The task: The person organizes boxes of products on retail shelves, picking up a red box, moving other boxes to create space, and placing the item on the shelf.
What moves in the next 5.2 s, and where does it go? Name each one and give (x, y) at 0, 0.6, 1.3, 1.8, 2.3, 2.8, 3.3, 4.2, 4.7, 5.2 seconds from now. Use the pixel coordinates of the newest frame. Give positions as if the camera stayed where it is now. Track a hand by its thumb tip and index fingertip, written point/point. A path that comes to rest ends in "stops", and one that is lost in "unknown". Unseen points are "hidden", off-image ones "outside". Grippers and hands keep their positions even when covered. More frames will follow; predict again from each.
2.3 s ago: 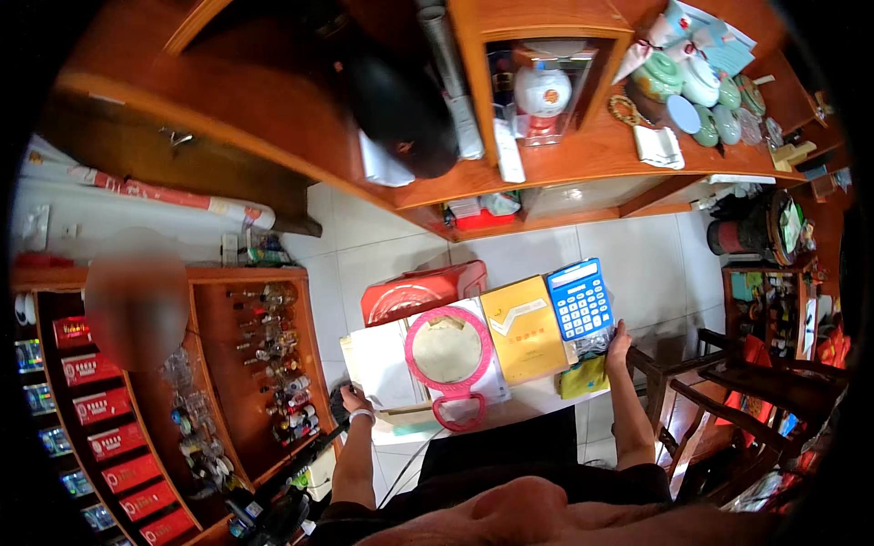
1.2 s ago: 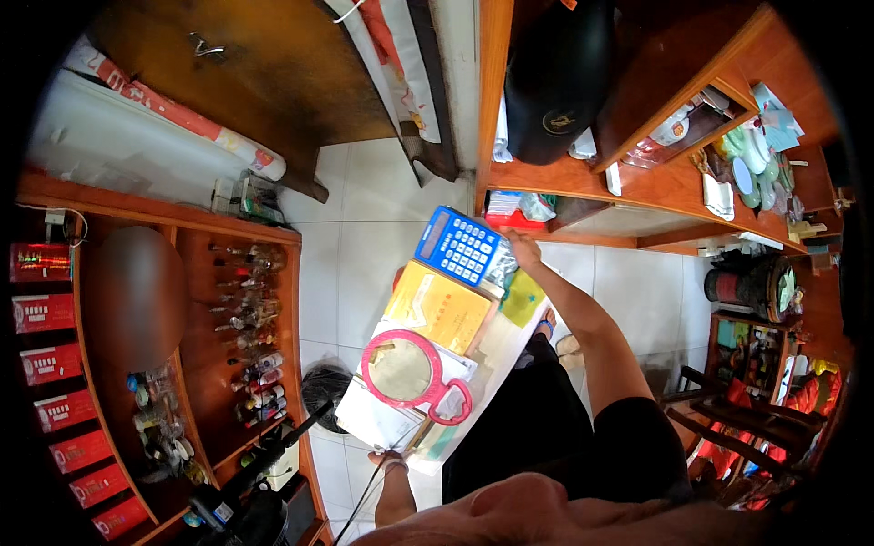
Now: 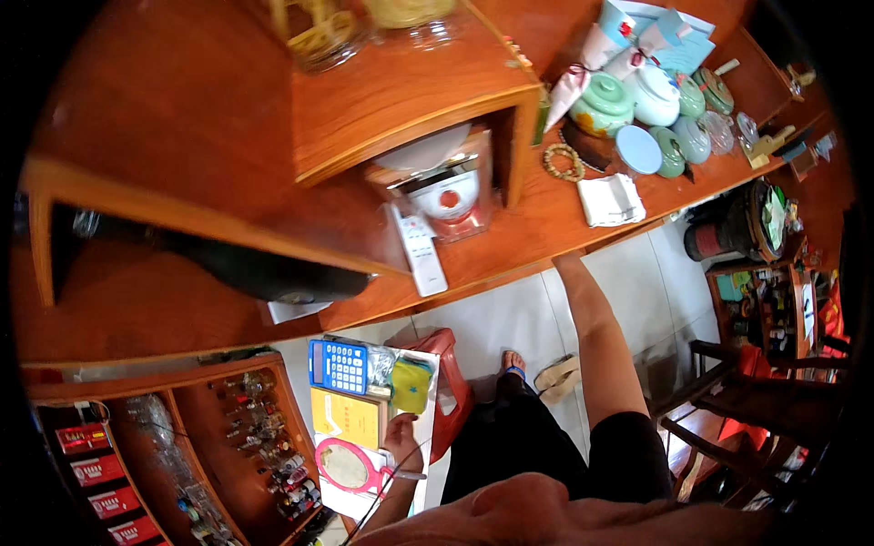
clear plastic storage bin with calculator and mirror: (371, 423) (413, 426) stops
brown cardboard box: (553, 257) (554, 261) (560, 264) (566, 273) (568, 284) (569, 293) (566, 299) (570, 302) (567, 301) (558, 309)
red cigarette carton with flower logo: hidden hidden hidden hidden hidden hidden hidden (626, 233) (675, 261) (671, 299)
left hand: (407, 420)/(411, 418) (473, 313)/(464, 294) (496, 291)/(481, 260) (490, 297)/(485, 286) (515, 372)/(514, 361) (524, 294)/(518, 287) (514, 332)/(513, 333) (515, 340)/(514, 339) (524, 335)/(524, 335) (525, 313)/(527, 313)
right hand: (533, 226)/(537, 211) (525, 253)/(532, 237) (530, 275)/(540, 247) (551, 286)/(563, 255) (580, 340)/(580, 339) (582, 353)/(578, 334) (588, 334)/(584, 314) (606, 242)/(618, 233) (662, 286)/(685, 256) (724, 338)/(702, 333)

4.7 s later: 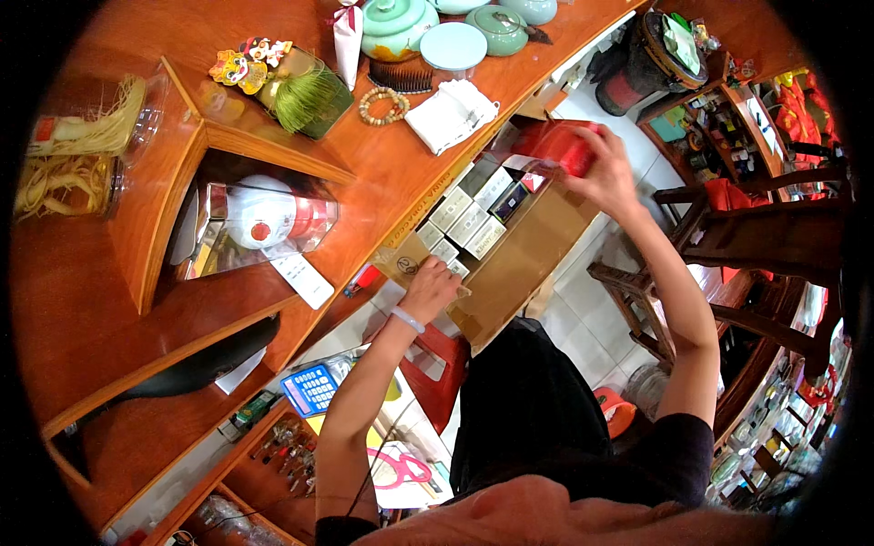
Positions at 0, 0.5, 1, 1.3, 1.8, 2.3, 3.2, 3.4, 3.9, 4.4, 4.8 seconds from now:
brown cardboard box: (489, 229) (493, 237) (493, 227) (489, 231) (486, 221) (498, 212) (473, 205) (471, 197) (425, 208) (404, 234) (387, 256)
red cigarette carton with flower logo: (553, 147) (577, 189) (473, 136) (457, 170) (442, 129) (446, 138) stops
left hand: (451, 289)/(451, 289) (451, 262)/(455, 261) (455, 258)/(454, 258) (457, 257)/(457, 257) (456, 259)/(455, 259) (452, 263)/(461, 250) (431, 292)/(417, 283) (426, 299)/(390, 291) (382, 254)/(370, 249) (373, 246)/(368, 239) (389, 280)/(387, 272)
right hand: (568, 173)/(580, 129) (673, 199)/(647, 200) (587, 106)/(570, 121) (565, 135)/(547, 145) (529, 69)/(522, 88) (602, 217)/(599, 224) (492, 186)/(507, 186) (491, 187)/(502, 183) (452, 177)/(448, 167) (428, 180)/(426, 179) (443, 217)/(450, 202)

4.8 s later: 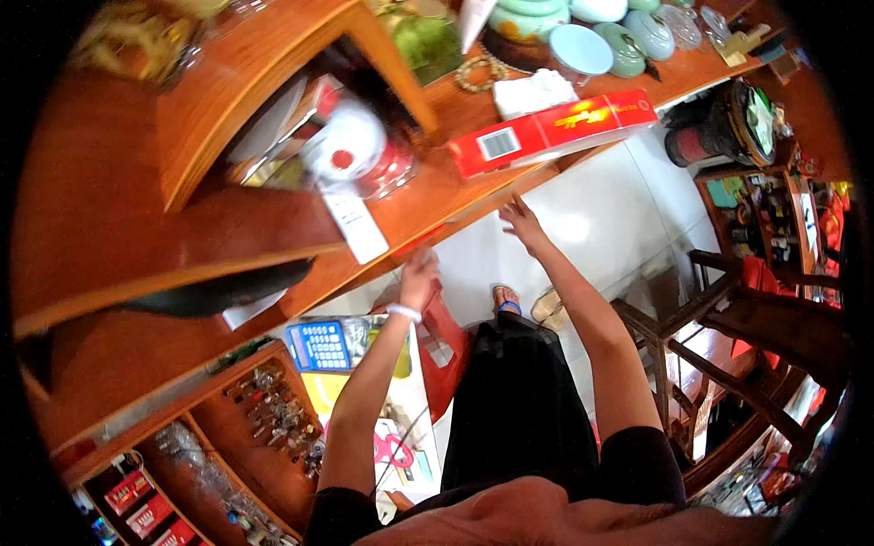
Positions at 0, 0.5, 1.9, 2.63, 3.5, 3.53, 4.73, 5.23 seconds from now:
clear plastic storage bin with calculator and mirror: (376, 407) (373, 401) (421, 385) (443, 340) (480, 265) (480, 263) (499, 255) hidden
left hand: (431, 257)/(431, 248) (329, 457)/(332, 455) (368, 469)/(376, 456) (371, 445)/(381, 428) (344, 330)/(350, 325) (342, 325)/(349, 322) (361, 315)/(374, 316) (355, 295)/(363, 295)
right hand: (502, 208)/(510, 196) (454, 323)/(452, 331) (524, 264)/(537, 278) (527, 193)/(537, 211) (611, 149)/(605, 154) (613, 149)/(607, 155) (614, 191)/(603, 207) (601, 150)/(596, 148)

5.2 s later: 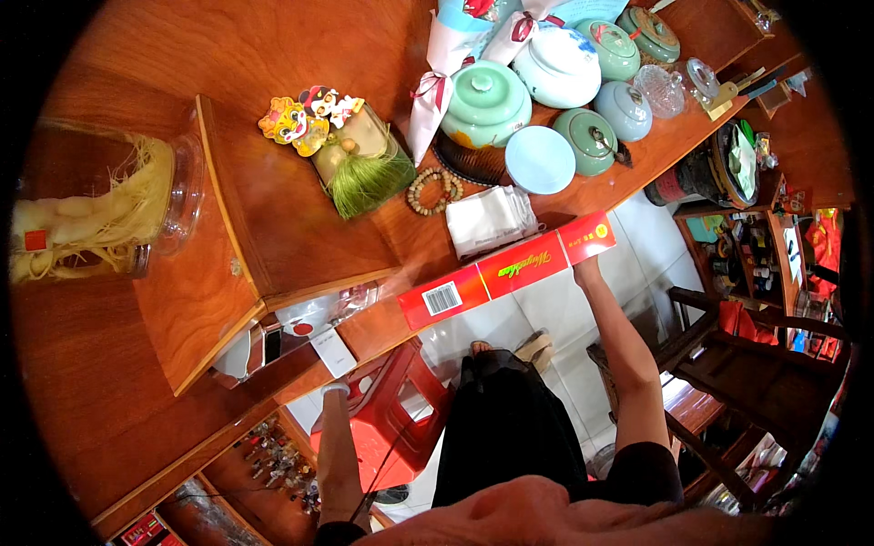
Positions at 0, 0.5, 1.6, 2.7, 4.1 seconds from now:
red cigarette carton with flower logo: (508, 270) (508, 270) (508, 270) (502, 210) outside
red plastic stool: (382, 423) (382, 423) (377, 427) (438, 370) hidden
left hand: (335, 364)/(343, 363) (337, 350)/(339, 347) (351, 456)/(359, 451) (438, 440)/(425, 437) outside
right hand: (576, 229)/(572, 222) (569, 230)/(559, 234) (408, 422)/(419, 406) (519, 222)/(506, 195) outside

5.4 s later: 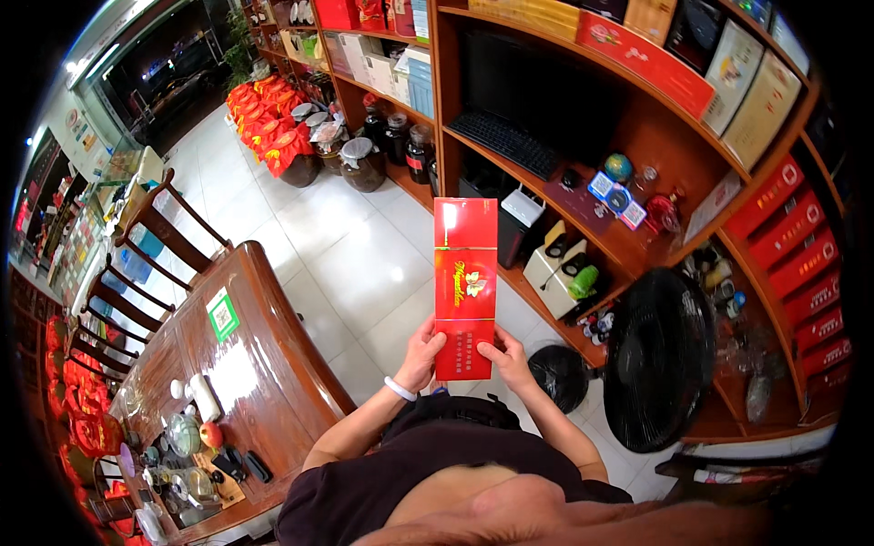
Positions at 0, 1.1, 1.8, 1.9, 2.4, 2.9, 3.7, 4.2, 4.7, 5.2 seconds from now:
red cigarette carton with flower logo: (466, 288) outside outside outside outside outside outside outside outside outside
left hand: (445, 333)/(449, 312) (408, 19)/(401, 7) outside outside outside outside outside outside outside outside
right hand: (480, 346)/(480, 323) (487, 194)/(485, 191) (487, 215)/(487, 221) (483, 212)/(484, 216) (482, 216)/(482, 221) (485, 224)/(486, 230) (485, 228)/(487, 236) (483, 233)/(485, 239) stops

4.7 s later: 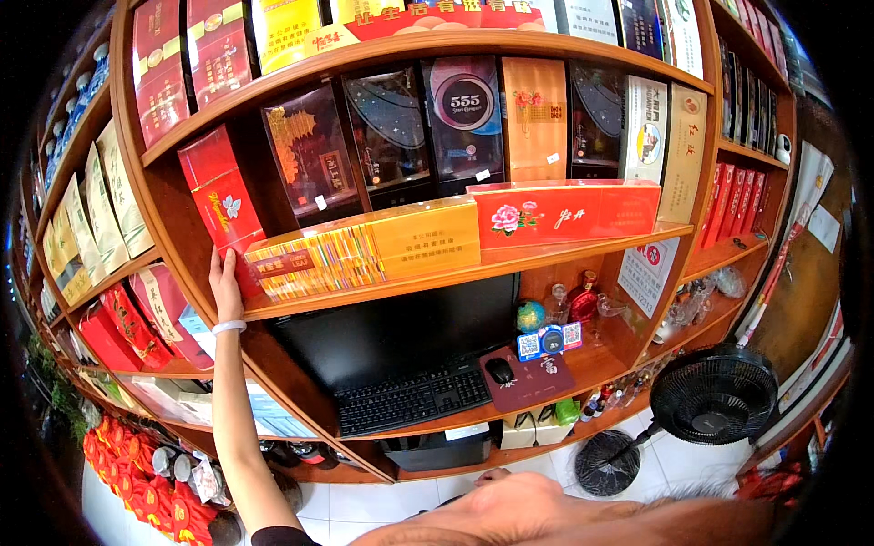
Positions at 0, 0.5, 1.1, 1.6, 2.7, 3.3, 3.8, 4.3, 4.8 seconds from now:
black Guiyan carton: (388, 130) (388, 130) (388, 130) (388, 130) (384, 129) (375, 134) (390, 116) (465, 96) (287, 278)
left hand: (228, 251)/(225, 240) (234, 246)/(212, 232) (344, 143)/(262, 130) (346, 143)/(271, 124) (341, 148)/(269, 124) (335, 150)/(269, 124) (337, 153)/(271, 127) (324, 140)/(264, 125) (330, 364)/(297, 309)
right hand: (471, 484)/(476, 484) (473, 485)/(475, 485) (483, 486)/(485, 485) (481, 386)/(475, 375) (393, 135)/(420, 81) (394, 134)/(402, 107) (417, 117)/(424, 79) (542, 53)/(559, 11) (380, 191)/(381, 160)

